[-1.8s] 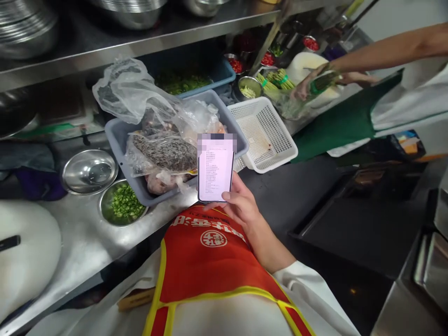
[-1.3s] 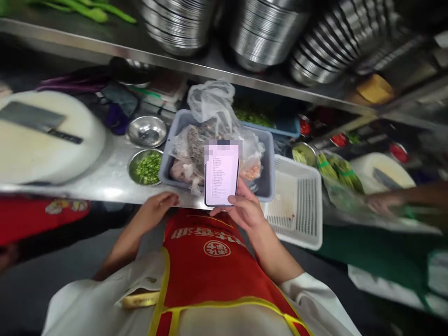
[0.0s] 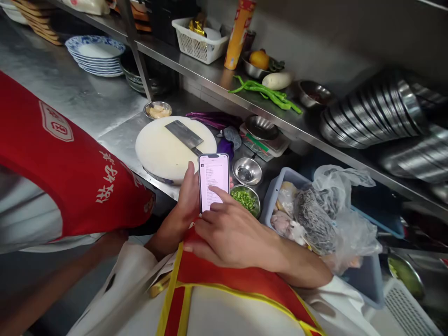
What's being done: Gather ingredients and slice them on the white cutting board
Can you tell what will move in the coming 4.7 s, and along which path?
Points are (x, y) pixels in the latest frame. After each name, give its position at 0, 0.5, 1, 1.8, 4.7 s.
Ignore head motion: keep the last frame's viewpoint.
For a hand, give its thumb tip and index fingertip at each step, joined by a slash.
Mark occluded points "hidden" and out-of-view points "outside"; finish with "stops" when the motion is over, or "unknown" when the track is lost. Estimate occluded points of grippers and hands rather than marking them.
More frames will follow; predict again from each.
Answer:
smartphone with lit screen: (214, 181) (219, 172) (221, 172) (221, 175) (227, 177)
left hand: (192, 162)/(223, 165) (201, 154)/(229, 157) (204, 155)/(231, 161) (205, 153)/(232, 160) (213, 155)/(237, 160)
right hand: (184, 252)/(205, 238) (180, 230)/(197, 222) (187, 220)/(202, 217) (190, 251)/(205, 243) (281, 213)/(273, 211)

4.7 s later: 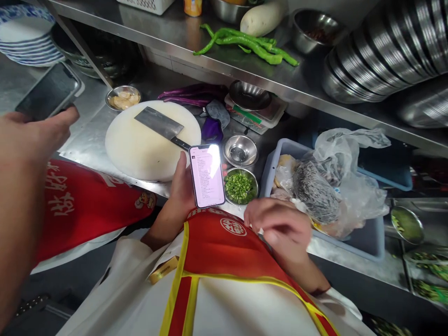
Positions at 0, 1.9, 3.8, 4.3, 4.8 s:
smartphone with lit screen: (207, 175) hidden hidden hidden (207, 157)
right hand: (268, 233)/(257, 231) (230, 202)/(222, 187) (225, 210)/(220, 202) (222, 211)/(219, 202) (224, 206)/(217, 200)

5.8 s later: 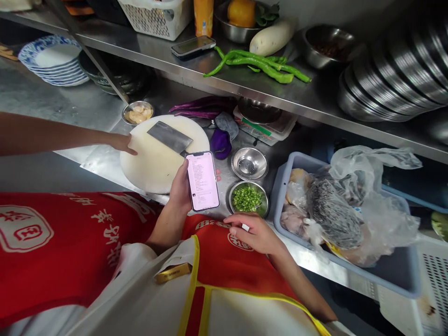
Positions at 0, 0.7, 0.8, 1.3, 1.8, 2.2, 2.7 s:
smartphone with lit screen: (203, 181) (204, 183) (204, 184) (206, 183) (197, 186) (213, 189) (210, 187)
left hand: (190, 156)/(211, 159) (192, 158)/(212, 162) (192, 158)/(213, 162) (193, 158)/(213, 163) (195, 168)/(210, 166) (206, 167)/(222, 169) (203, 168)/(219, 172)
right hand: (230, 229)/(222, 224) (230, 228)/(223, 223) (230, 228)/(223, 224) (230, 226)/(223, 223) (245, 223)/(239, 219) (230, 216)/(224, 211) (209, 218)/(204, 195)

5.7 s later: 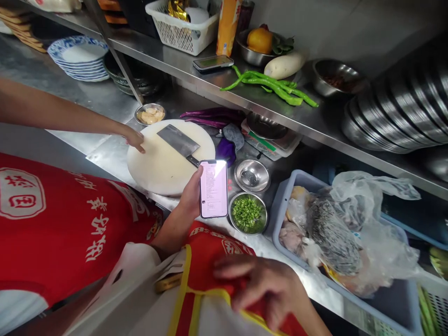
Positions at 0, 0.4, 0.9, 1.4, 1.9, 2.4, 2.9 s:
smartphone with lit screen: (214, 189) (214, 190) (214, 192) (214, 193) (216, 207) (231, 248) (255, 274)
left hand: (203, 164)/(224, 169) (206, 165)/(224, 171) (215, 193)/(222, 175) (216, 191)/(222, 176) (215, 198)/(226, 189) (221, 238)/(221, 234) (194, 238)/(196, 246)

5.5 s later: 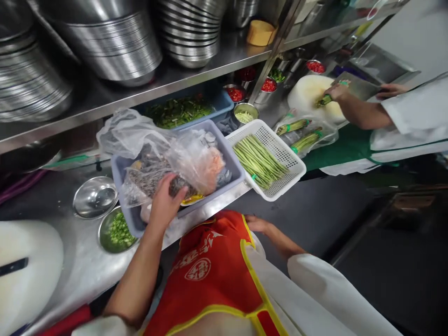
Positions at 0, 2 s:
clear plastic bag of pink-orange meat: (203, 163) (130, 157)
left hand: (185, 188)/(177, 176) (102, 164)/(69, 155)
right hand: (241, 226)/(234, 224) (179, 193)/(178, 170)

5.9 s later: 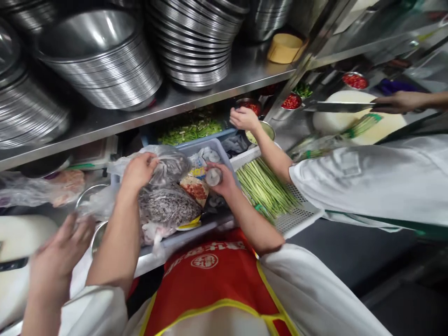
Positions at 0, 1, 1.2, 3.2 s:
clear plastic bag of grey food: (165, 166) (155, 167) stops
left hand: (158, 161)/(157, 159) (195, 231)/(199, 221) (191, 220)/(198, 210) (202, 203)/(205, 200)

